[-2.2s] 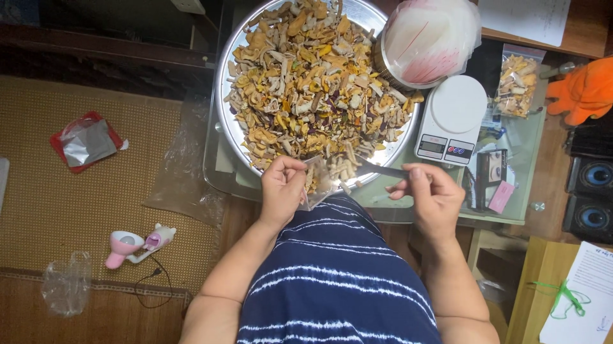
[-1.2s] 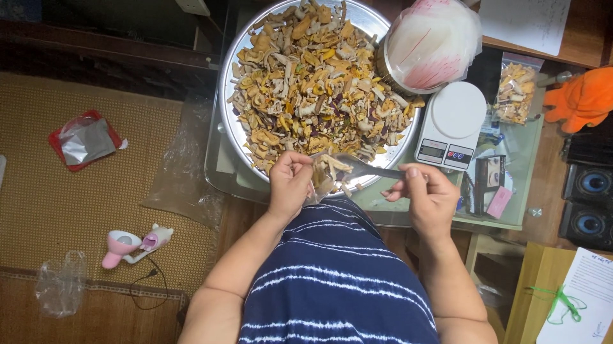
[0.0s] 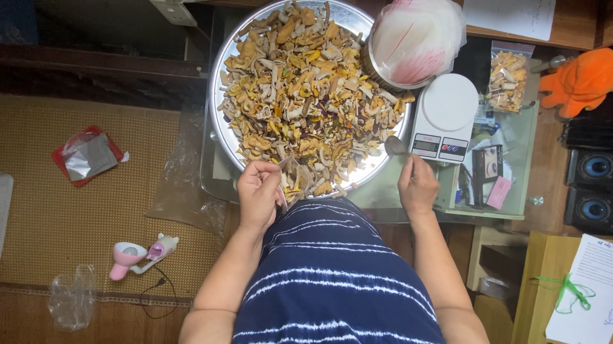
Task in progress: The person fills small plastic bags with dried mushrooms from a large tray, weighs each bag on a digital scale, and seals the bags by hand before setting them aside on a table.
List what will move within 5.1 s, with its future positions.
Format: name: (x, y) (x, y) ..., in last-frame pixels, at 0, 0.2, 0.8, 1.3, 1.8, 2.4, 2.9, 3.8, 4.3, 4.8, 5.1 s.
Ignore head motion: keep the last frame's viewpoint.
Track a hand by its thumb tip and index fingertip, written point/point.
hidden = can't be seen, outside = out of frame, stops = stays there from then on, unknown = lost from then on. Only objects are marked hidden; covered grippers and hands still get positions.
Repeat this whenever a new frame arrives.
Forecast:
small zip bag of dried mushrooms: (292, 182) (294, 180) (300, 179) (305, 181) (309, 182) (274, 173) (300, 153) (438, 146) (445, 120) (444, 127) (440, 128)
metal spoon: (400, 150) (383, 159) (376, 158) (376, 154) (349, 179) (369, 150) (354, 149) (354, 157) stops
left hand: (279, 174)/(277, 167) (281, 173)/(279, 166) (288, 171)/(287, 164) (291, 175)/(290, 166) (297, 175)/(297, 167) (266, 171)/(263, 166) (305, 144)/(304, 138) (456, 187)/(465, 166) (422, 181)/(425, 168) (423, 179)/(426, 166) (418, 182)/(421, 170)
right hand: (411, 159)/(410, 155) (403, 164)/(401, 163) (404, 160)/(397, 158) (409, 159)/(402, 157) (369, 194)/(364, 185) (402, 156)/(396, 152) (395, 172)/(402, 168) (481, 163)/(482, 146) (472, 144)/(477, 133) (462, 165)/(458, 161) (461, 171)/(458, 166)

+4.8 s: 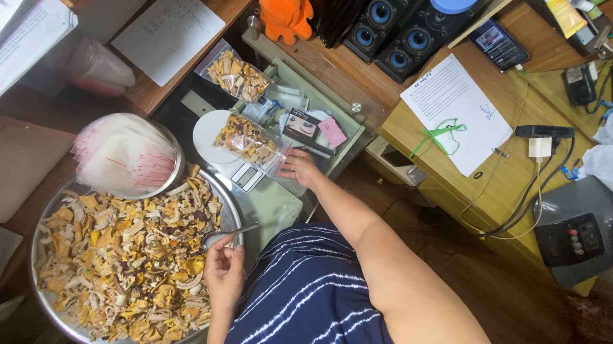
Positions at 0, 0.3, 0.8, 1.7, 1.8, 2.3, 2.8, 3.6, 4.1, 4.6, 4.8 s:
small zip bag of dried mushrooms: (249, 142) (248, 146) (248, 146) (248, 146) (248, 146) (248, 146) (248, 146) (230, 136) stops
left hand: (240, 250)/(233, 238) (240, 256)/(234, 242) (237, 266)/(231, 254) (237, 267)/(230, 256) (238, 267)/(230, 256) (234, 270)/(227, 260) (234, 270)/(228, 260) (236, 272)/(229, 261) stops
right hand: (284, 157)/(282, 153) (288, 162)/(286, 156) (291, 172)/(291, 165) (307, 169)/(306, 160) (307, 169)/(306, 161) (288, 168)/(287, 167) (288, 167)/(287, 168) (255, 160)/(262, 153) (265, 156)/(272, 158) (276, 152)/(281, 155) (276, 142)/(285, 144)

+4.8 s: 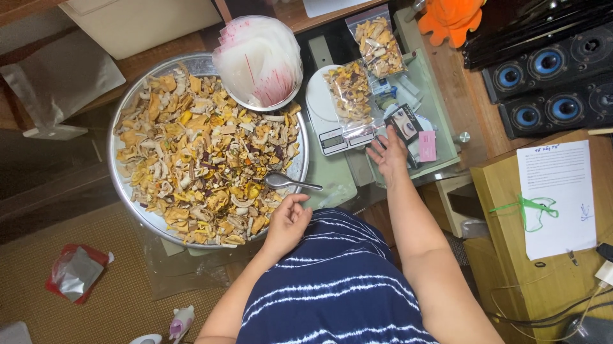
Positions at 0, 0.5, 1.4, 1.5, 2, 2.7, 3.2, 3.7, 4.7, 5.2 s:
small zip bag of dried mushrooms: (352, 99) (352, 99) (335, 139) (328, 177) (318, 201) (318, 223) (321, 216) (324, 209) (321, 208) (305, 182)
left hand: (309, 211)/(308, 199) (309, 212)/(307, 199) (303, 185)/(294, 168) (317, 187)/(302, 153) (298, 191)/(313, 189) (286, 253)/(316, 211) (316, 228)/(316, 200) (314, 215)/(312, 201) (314, 212)/(313, 206) (288, 168)/(278, 147)
right hand: (391, 124)/(390, 132) (388, 114)/(389, 124) (353, 132)/(347, 131) (340, 166)/(331, 164) (346, 189)/(341, 174) (354, 224)/(349, 224) (347, 195)/(343, 197) (327, 209)/(327, 170) (323, 204)/(334, 149) (319, 200)/(312, 154)

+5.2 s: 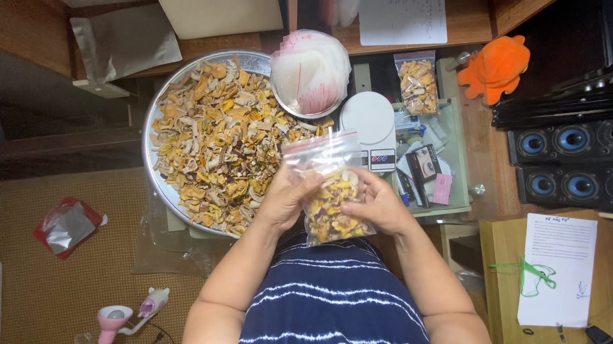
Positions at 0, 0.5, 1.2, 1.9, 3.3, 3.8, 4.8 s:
small zip bag of dried mushrooms: (330, 191) (338, 185) (394, 161) (467, 63) (463, 71) stops
left hand: (323, 175)/(316, 152) (335, 197)/(323, 173) (404, 178)/(382, 153) (364, 164)/(363, 162) (276, 193)/(276, 190) (172, 240)/(184, 235) (124, 218)/(155, 202)
right hand: (342, 212)/(344, 166) (345, 197)/(350, 178) (406, 179)/(402, 164) (478, 76)/(477, 65) (419, 120)/(427, 107) (356, 102)/(350, 99) (334, 84)/(317, 100)

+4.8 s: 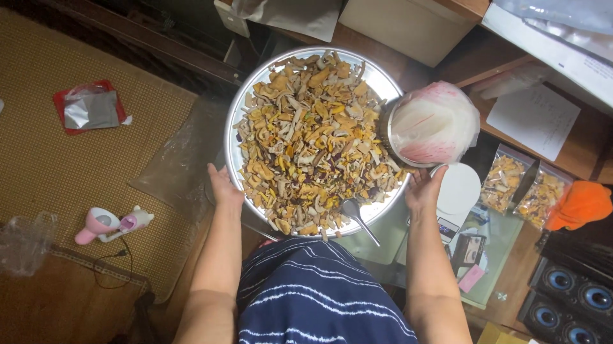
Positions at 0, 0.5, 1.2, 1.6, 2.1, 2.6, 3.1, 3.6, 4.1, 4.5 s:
small zip bag of dried mushrooms: (542, 195) (542, 195) (542, 195) (542, 195) (542, 195) (542, 195) (548, 203) (526, 203) stops
small zip bag of dried mushrooms: (505, 180) (505, 180) (505, 180) (505, 180) (507, 183) (497, 174) (503, 184) (503, 184) (505, 175) (523, 182)
white digital kitchen scale: (453, 202) (453, 202) (444, 202) (429, 196) stops
left hand: (205, 161)/(230, 158) (212, 155)/(234, 155) (216, 218)/(230, 212) (231, 224)/(244, 219) (240, 235)/(251, 234) (251, 237)/(262, 238) (250, 241)/(260, 243) (263, 242)/(269, 244) stops
right hand: (451, 161)/(420, 159) (453, 164)/(426, 163) (475, 192)/(479, 194) (463, 185)/(463, 186) (504, 195)/(523, 196) (478, 189)/(494, 182) (530, 210)/(544, 210) (509, 197)/(517, 185) (493, 205)/(504, 172) (517, 204)/(520, 179)

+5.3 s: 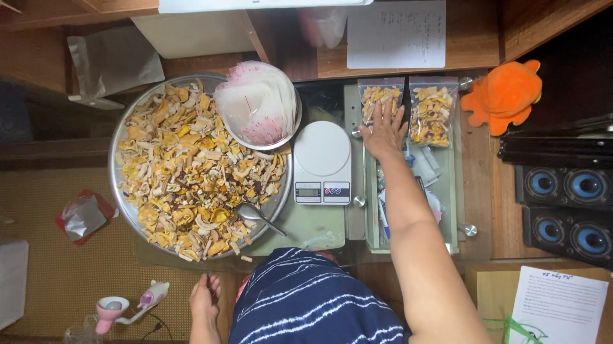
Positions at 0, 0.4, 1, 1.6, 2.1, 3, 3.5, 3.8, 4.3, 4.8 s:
small zip bag of dried mushrooms: (380, 104) (371, 120) stops
left hand: (203, 275)/(208, 275) (200, 283)/(208, 284) (183, 281)/(186, 281) (207, 278)/(206, 272) (210, 282)/(217, 279) (219, 288)/(225, 274) (203, 285)/(213, 272) (200, 286)/(208, 278) (189, 279)/(195, 270) (184, 279)/(187, 266)
right hand: (361, 125)/(379, 101) (410, 102)/(445, 92) (304, 161)/(300, 155) (232, 282)/(241, 272) (233, 272)/(242, 271) (230, 270)/(237, 262) (225, 284)/(218, 268) (234, 278)/(231, 270) (223, 241)/(222, 230) (210, 138)/(205, 133)

